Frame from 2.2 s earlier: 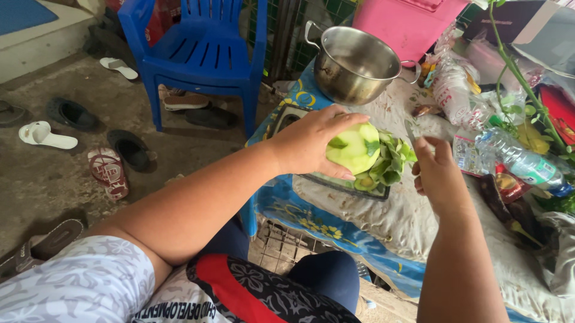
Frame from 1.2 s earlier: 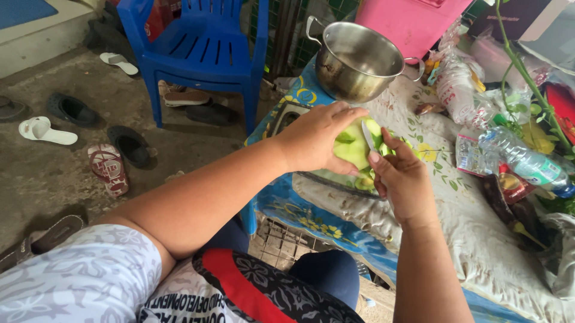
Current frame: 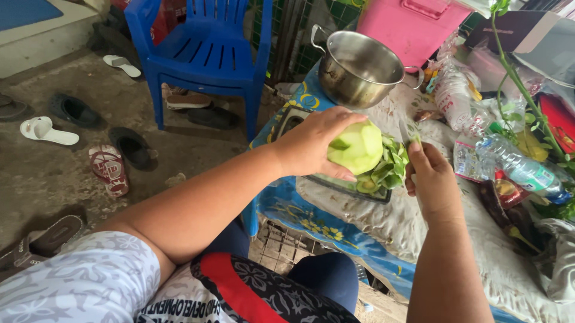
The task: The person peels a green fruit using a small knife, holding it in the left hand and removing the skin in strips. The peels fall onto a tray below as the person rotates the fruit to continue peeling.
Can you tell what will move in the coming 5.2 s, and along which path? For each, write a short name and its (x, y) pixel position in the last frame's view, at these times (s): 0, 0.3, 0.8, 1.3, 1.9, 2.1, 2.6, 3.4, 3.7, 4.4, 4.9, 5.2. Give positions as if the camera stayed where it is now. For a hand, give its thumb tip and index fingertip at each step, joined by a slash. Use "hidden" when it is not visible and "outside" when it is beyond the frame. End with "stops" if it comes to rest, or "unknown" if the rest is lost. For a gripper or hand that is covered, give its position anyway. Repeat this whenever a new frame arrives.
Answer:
peeled green fruit: (356, 147) (354, 143) (345, 146) (347, 148) (349, 152) (348, 152) (347, 155) (350, 146) (348, 147) stops
small knife with white handle: (416, 151) (420, 160) (380, 190) (380, 158) (365, 180) (367, 180) (369, 181) (366, 163) (365, 160) (371, 171) (372, 158) (379, 171)
left hand: (351, 181)/(367, 117) (350, 184)/(345, 117) (346, 155)/(348, 110) (351, 172)/(338, 108) (348, 177)/(351, 110) (344, 176)/(348, 114) (344, 177)/(351, 115) (349, 170)/(354, 112) (346, 167)/(354, 113) (342, 164)/(358, 116) (351, 156)/(351, 109) (346, 160)/(356, 114)
right hand: (412, 146)/(406, 147) (406, 157)/(415, 143) (375, 170)/(375, 154) (373, 162)/(378, 134) (365, 184)/(378, 145) (366, 184)/(375, 146) (368, 187)/(375, 145) (361, 166)/(367, 141) (363, 166)/(364, 144) (370, 176)/(376, 139) (369, 163)/(370, 141) (374, 173)/(373, 137)

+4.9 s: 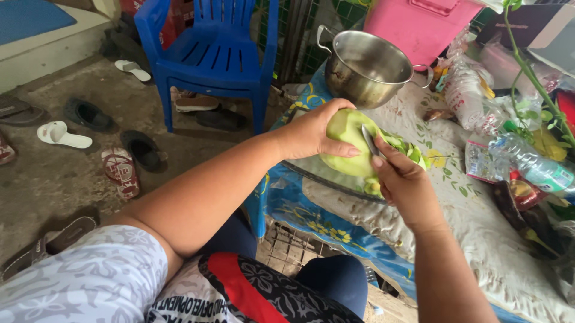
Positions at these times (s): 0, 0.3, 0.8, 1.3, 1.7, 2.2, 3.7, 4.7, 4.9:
small knife with white handle: (376, 156) (383, 169) (376, 152) (372, 153) (379, 161) (374, 153) (375, 153) (386, 167) (385, 168)
right hand: (374, 161)/(374, 139) (379, 171)/(377, 135) (372, 158)/(372, 135) (371, 160)/(373, 139) (376, 168)/(377, 134) (373, 159)/(374, 140) (371, 159)/(374, 138) (388, 172)/(391, 140) (386, 174)/(389, 140)

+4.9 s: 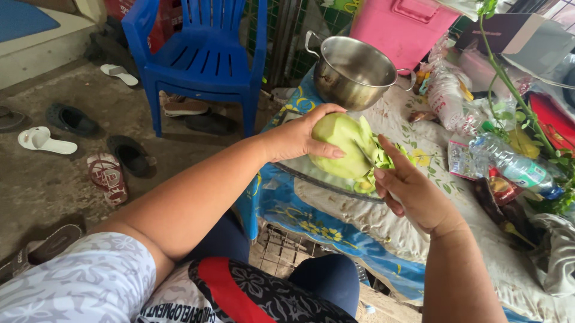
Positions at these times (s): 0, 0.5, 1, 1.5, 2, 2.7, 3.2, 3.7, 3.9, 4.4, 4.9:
peeled green fruit: (341, 145) (341, 145) (346, 144) (344, 147) (347, 151) (345, 147) (344, 148) (343, 143) (340, 142) (338, 138) (338, 133)
small knife with white handle: (376, 170) (370, 156) (395, 153) (374, 174) (375, 180) (370, 164) (373, 170) (393, 154) (398, 157) (391, 191) (394, 162)
left hand: (340, 157)/(346, 112) (345, 151)/(343, 111) (342, 157)/(343, 111) (339, 167)/(342, 114) (348, 165)/(355, 118) (350, 154)/(351, 114) (345, 155)/(351, 117) (342, 149)/(340, 113) (340, 149)/(335, 111) (336, 146)/(324, 108) (335, 165)/(320, 98)
right hand: (376, 175)/(378, 142) (364, 161)/(367, 142) (390, 161)/(394, 132) (375, 181)/(383, 146) (376, 187)/(386, 143) (366, 170)/(371, 142) (372, 175)/(376, 142) (387, 158)/(392, 137) (395, 161)/(404, 135) (384, 160)/(374, 157) (383, 147)/(381, 128)

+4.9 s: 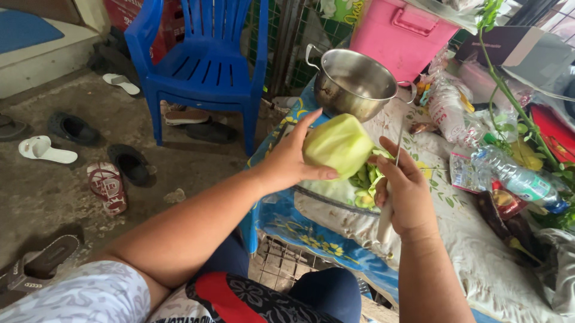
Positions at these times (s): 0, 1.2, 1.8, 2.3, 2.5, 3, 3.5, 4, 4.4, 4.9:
peeled green fruit: (337, 146) (342, 158) (334, 161) (345, 161) (347, 162) (347, 166) (347, 168) (342, 169) (340, 168) (344, 162)
small knife with white handle: (394, 175) (379, 186) (371, 151) (366, 179) (365, 181) (371, 187) (373, 189) (373, 190) (374, 189) (374, 185)
left hand: (335, 178)/(319, 111) (344, 186)/(339, 130) (338, 195)/(334, 125) (349, 194)/(341, 125) (350, 195)/(347, 127) (345, 198)/(353, 133) (345, 195)/(358, 133) (340, 196)/(358, 136) (337, 193)/(359, 137) (339, 195)/(352, 129)
right hand: (382, 160)/(381, 141) (375, 169)/(365, 167) (374, 157)/(367, 159) (362, 185)/(375, 145) (364, 189)/(376, 146) (370, 188)/(369, 152) (372, 188)/(370, 153) (370, 188)/(367, 156) (372, 187)/(367, 157) (372, 182)/(369, 155)

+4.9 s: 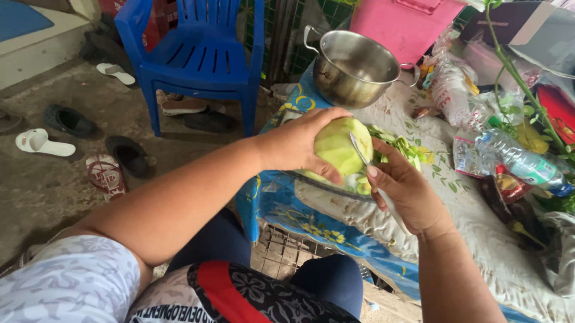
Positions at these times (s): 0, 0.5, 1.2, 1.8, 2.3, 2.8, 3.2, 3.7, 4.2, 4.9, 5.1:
peeled green fruit: (341, 149) (334, 154) (334, 156) (342, 161) (341, 146) (329, 143) (344, 147) (354, 151) (344, 151) stops
small knife with white handle: (372, 172) (374, 179) (370, 175) (405, 145) (413, 164) (366, 180) (373, 163) (409, 139) (386, 142) (383, 149) (378, 153)
left hand: (336, 182)/(349, 115) (326, 178)/(354, 125) (327, 175)/(355, 127) (337, 194)/(358, 131) (342, 180)/(343, 113) (332, 170)/(316, 103) (337, 179)/(359, 121) (357, 186)/(371, 117) (356, 133)/(353, 89) (431, 127)/(440, 115) (425, 133)/(429, 119)
right hand: (369, 169)/(367, 143) (375, 179)/(368, 144) (369, 174)/(362, 140) (402, 147)/(407, 130) (397, 154)/(399, 138) (359, 161)/(349, 148) (364, 167)/(360, 147) (406, 151)/(414, 126) (393, 164)/(401, 145) (388, 160)/(407, 170) (390, 174)/(405, 168)

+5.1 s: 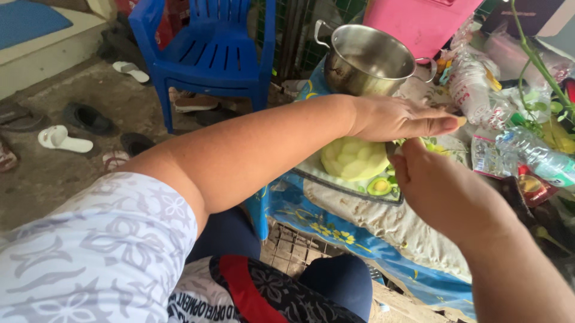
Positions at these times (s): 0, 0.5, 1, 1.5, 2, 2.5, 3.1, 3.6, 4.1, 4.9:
peeled green fruit: (356, 151) (356, 151) (354, 129) (359, 132) (364, 140) (358, 131) (356, 131) (356, 134) (358, 134) (360, 127)
small knife with white handle: (392, 150) (392, 147) (377, 137) (384, 128) (396, 133) (415, 154) (408, 167) (401, 165) (382, 155) (366, 158)
left hand: (442, 128)/(447, 113) (432, 126)/(448, 113) (384, 125)/(380, 58) (359, 165)/(351, 101) (357, 169)/(357, 109) (363, 150)/(346, 94) (363, 147)/(350, 92) (388, 137)/(380, 102) (386, 138)/(382, 106) (377, 148)/(388, 113)
right hand: (404, 172)/(421, 166) (389, 167)/(402, 170) (374, 153)/(384, 154) (382, 144)/(395, 156) (406, 148)/(409, 157) (423, 193)/(429, 184) (417, 185)/(428, 183) (412, 189)/(423, 191) (389, 179)/(401, 177) (359, 166)/(374, 162)

